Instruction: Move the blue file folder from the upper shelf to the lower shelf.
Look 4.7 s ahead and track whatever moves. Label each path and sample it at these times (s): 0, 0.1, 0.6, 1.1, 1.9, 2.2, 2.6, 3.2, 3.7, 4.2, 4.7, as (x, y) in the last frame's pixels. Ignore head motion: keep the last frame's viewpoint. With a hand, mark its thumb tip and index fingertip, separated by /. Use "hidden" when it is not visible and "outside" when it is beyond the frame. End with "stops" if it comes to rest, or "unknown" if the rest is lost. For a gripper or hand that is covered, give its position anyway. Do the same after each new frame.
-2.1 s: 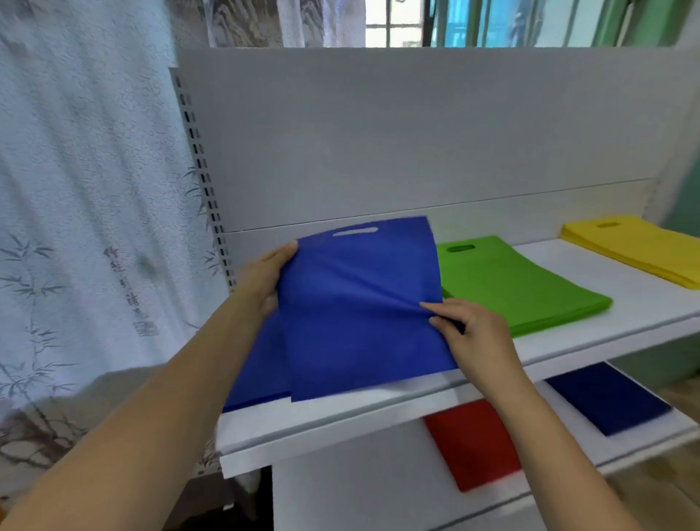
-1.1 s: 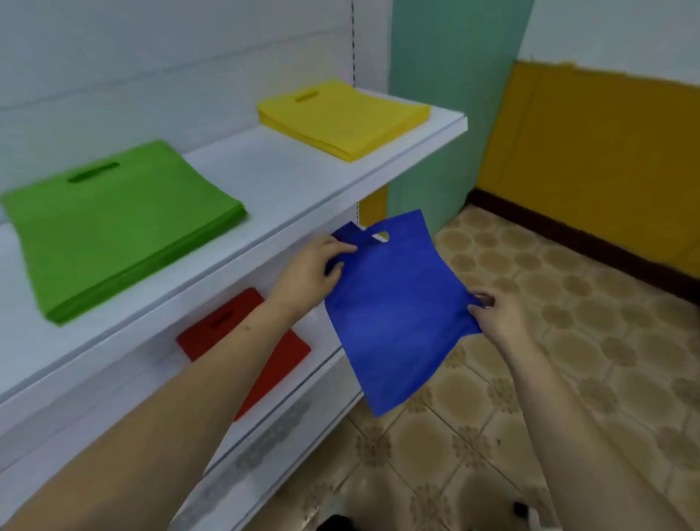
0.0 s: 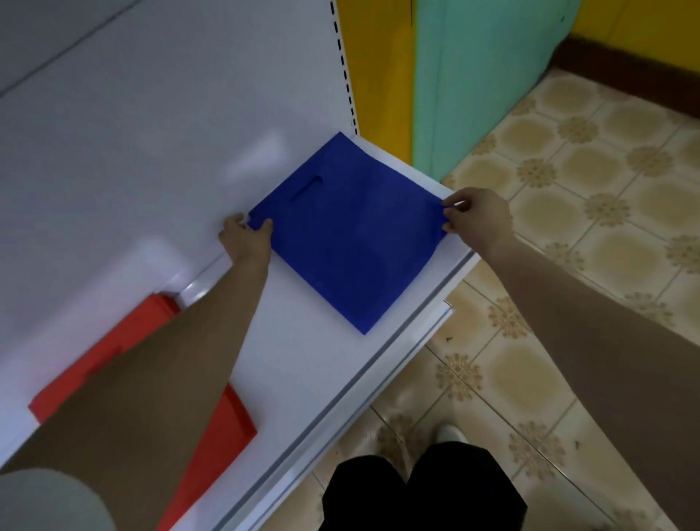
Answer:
blue fabric bag with cut-out handle: (352, 230) (352, 229) (354, 222) (357, 219) (302, 260) stops
left hand: (271, 223)/(246, 220) (275, 224)/(257, 223) (252, 219)/(249, 210) (277, 226)/(256, 219) unknown
right hand: (452, 208)/(446, 206) (454, 206)/(446, 204) (460, 205)/(446, 199) (459, 198)/(469, 192) unknown

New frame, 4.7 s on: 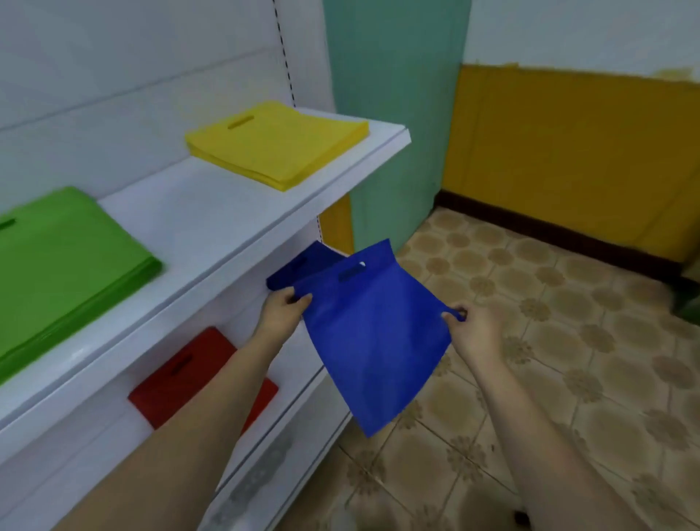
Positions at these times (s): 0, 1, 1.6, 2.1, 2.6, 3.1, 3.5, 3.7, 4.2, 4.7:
blue fabric bag with cut-out handle: (374, 334) (324, 285) stops
left hand: (307, 295)/(305, 304) (279, 286)/(272, 288) (307, 274)/(294, 270) (320, 281)/(308, 267) outside outside outside outside outside unknown
right hand: (444, 308)/(439, 312) (376, 272)/(375, 269) (372, 263)/(383, 251) (371, 271)/(376, 252) outside outside outside outside outside outside

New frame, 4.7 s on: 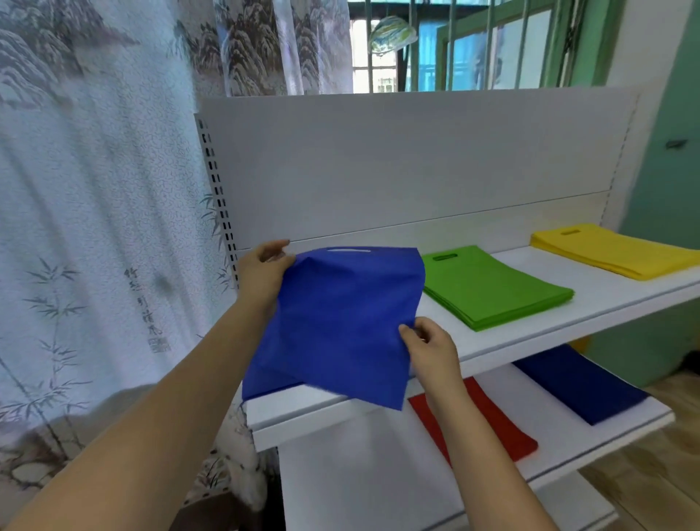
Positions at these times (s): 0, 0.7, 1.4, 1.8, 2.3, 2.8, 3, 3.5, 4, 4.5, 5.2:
blue fabric bag with cut-out handle: (348, 323) (638, 399) (656, 394) (598, 380) (574, 380) (575, 386) stops
blue fabric bag with cut-out handle: (268, 370) (268, 370) (268, 370) (268, 370) (268, 370) (268, 370) (268, 370) (268, 370) (268, 370) (268, 370) (309, 334)
left hand: (293, 257)/(289, 242) (591, 312)/(596, 313) (584, 347)/(575, 350) (539, 355)/(533, 356) (525, 356)/(513, 362) (547, 358)/(532, 360) (594, 350)/(572, 344) outside (451, 302)/(441, 291) (284, 304)/(274, 297) (267, 299)/(269, 299)
right hand: (403, 328)/(405, 341) outside outside (679, 394)/(679, 395) (640, 387)/(644, 387) (649, 381)/(655, 385) (682, 352)/(677, 359) outside (564, 313)/(549, 294) (370, 328)/(370, 304) (364, 325)/(361, 326)

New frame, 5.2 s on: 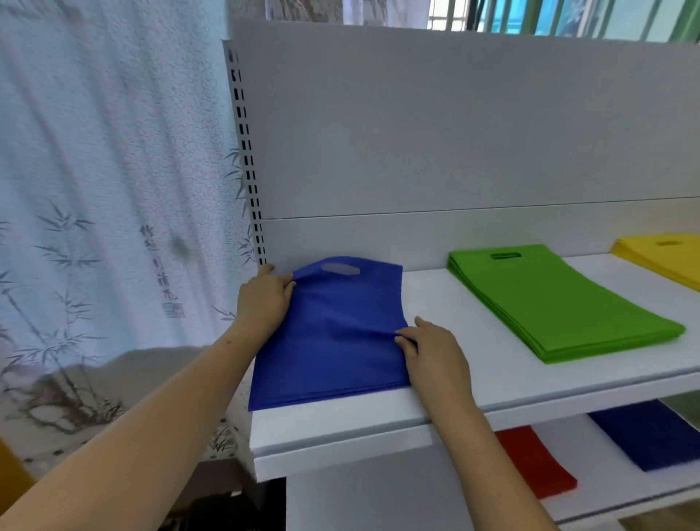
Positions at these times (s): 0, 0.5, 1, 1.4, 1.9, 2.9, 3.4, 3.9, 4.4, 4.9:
blue fabric bag with cut-out handle: (334, 328) (437, 356) outside outside (689, 449) (614, 413) (614, 413) (614, 413) (614, 413) hidden
left hand: (290, 281)/(292, 281) (379, 271)/(378, 258) (676, 438)/outside (665, 438)/(681, 426) (626, 401)/(624, 388) (625, 387)/(608, 381) outside (679, 381)/(676, 367) (330, 297)/(321, 284) (292, 293)/(284, 282)
right hand: (402, 334)/(397, 333) (555, 400)/(553, 372) outside outside outside outside outside outside (436, 340)/(434, 306) (388, 343)/(396, 310)

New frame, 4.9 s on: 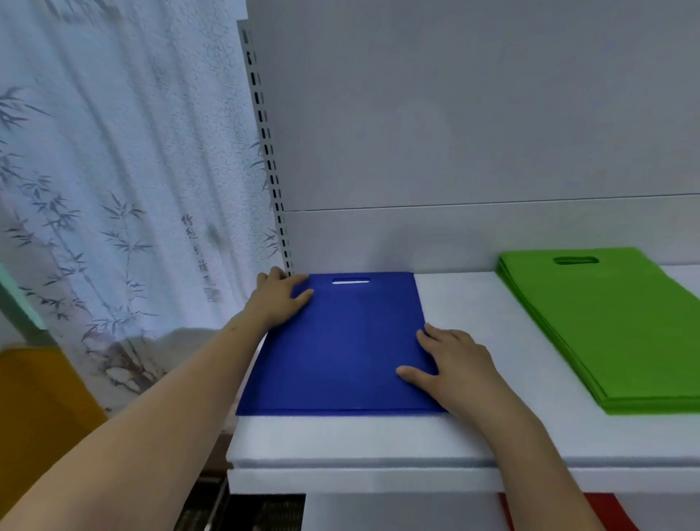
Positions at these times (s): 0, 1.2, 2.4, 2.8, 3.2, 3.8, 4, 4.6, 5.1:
blue fabric bag with cut-out handle: (341, 345) (648, 484) outside outside outside outside outside stops
left hand: (311, 290)/(306, 277) (525, 286)/(524, 264) outside outside outside/(699, 433) outside/(662, 423) outside/(679, 445) outside outside
right hand: (397, 359)/(416, 320) outside outside outside outside outside outside outside outside

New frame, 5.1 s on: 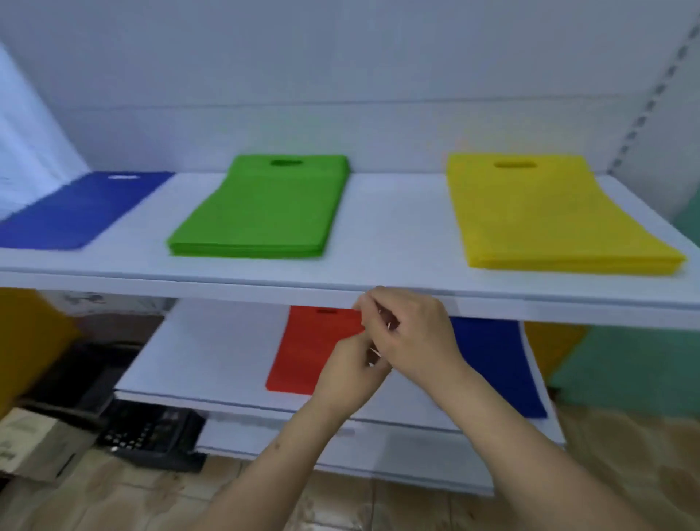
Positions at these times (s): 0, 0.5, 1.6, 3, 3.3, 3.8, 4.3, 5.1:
blue fabric bag with cut-out handle: (82, 208) (82, 208) (104, 219) (273, 320) (414, 418) (470, 435) (488, 385) (483, 360)
left hand: (388, 355)/(392, 361) outside/(16, 261) (30, 216)/(39, 218) (181, 285)/(192, 288) (332, 375)/(350, 377) (397, 413)/(408, 418) (430, 390)/(434, 389) (466, 408)/(442, 378)
right hand: (367, 296)/(367, 315) (117, 188)/(136, 173) (135, 184)/(147, 186) (430, 249)/(444, 235) (595, 379)/(586, 381) (574, 396)/(571, 395) (551, 343)/(561, 341) (541, 393)/(542, 392)

